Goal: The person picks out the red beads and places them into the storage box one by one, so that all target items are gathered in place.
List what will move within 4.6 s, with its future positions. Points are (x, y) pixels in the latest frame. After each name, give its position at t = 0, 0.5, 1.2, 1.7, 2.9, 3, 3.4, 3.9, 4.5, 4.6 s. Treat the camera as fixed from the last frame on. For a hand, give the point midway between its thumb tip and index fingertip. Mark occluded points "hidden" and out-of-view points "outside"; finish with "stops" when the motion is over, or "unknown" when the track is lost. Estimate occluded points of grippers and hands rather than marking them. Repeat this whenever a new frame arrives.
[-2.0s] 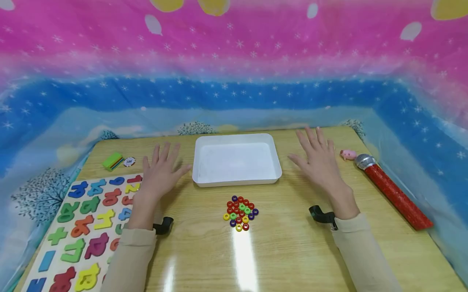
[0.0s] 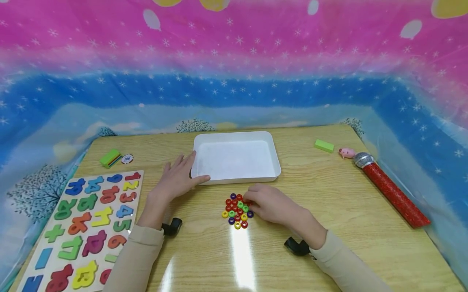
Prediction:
red bead: (249, 203) (248, 202) (248, 178) (249, 160) (252, 155) (252, 160) stops
right hand: (248, 205) (249, 204) (247, 181) (248, 160) (248, 156) (248, 158) (247, 176) (243, 200) stops

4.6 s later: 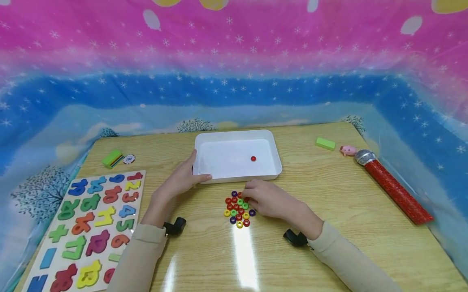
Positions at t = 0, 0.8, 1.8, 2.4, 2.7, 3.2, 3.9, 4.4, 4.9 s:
red bead: (246, 200) (247, 199) (248, 181) (258, 159) (261, 160) (259, 159) hidden hidden (258, 162)
right hand: (247, 200) (246, 200) (248, 184) (255, 161) (261, 160) (258, 159) (257, 159) (249, 170) (240, 191)

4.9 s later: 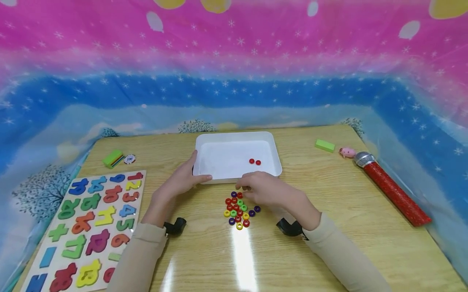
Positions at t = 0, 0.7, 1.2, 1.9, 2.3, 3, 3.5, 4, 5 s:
red bead: (240, 195) (240, 195) (240, 195) (241, 195) (242, 175) (241, 158) stops
right hand: (241, 191) (241, 196) (241, 197) (242, 198) (243, 179) (241, 160) (246, 161) (241, 159) (234, 198)

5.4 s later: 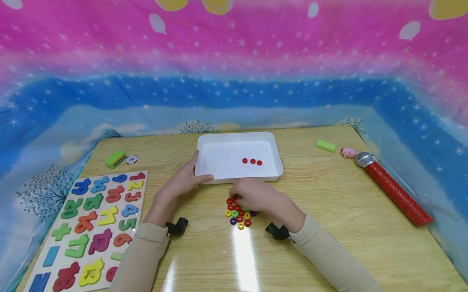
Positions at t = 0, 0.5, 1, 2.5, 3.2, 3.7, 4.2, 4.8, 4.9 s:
red bead: (235, 200) (234, 199) (234, 196) (239, 158) (241, 162) stops
right hand: (235, 200) (235, 201) (235, 199) (240, 160) (243, 163) (245, 166) (242, 183) (237, 207) (237, 208)

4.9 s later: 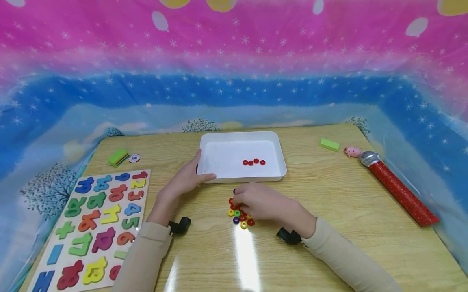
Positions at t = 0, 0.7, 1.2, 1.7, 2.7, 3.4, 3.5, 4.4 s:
red bead: (239, 207) (238, 206) (237, 204) (235, 190) (239, 161) stops
right hand: (240, 207) (238, 207) (236, 205) (237, 192) (238, 163) (240, 164) (241, 164) (233, 189)

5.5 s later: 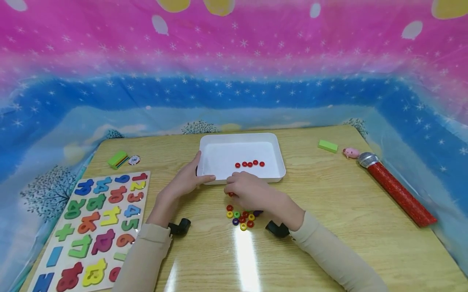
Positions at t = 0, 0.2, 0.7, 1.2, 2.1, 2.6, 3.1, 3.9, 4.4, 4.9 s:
red bead: (231, 194) (231, 178) (228, 161) stops
red bead: (250, 224) (250, 224) (250, 224) (250, 224) (250, 225) (250, 224) (249, 223) (263, 165) stops
right hand: (231, 196) (231, 181) (229, 164) (228, 165) (250, 226) (247, 228) (252, 223) (266, 166) (253, 176) (244, 211)

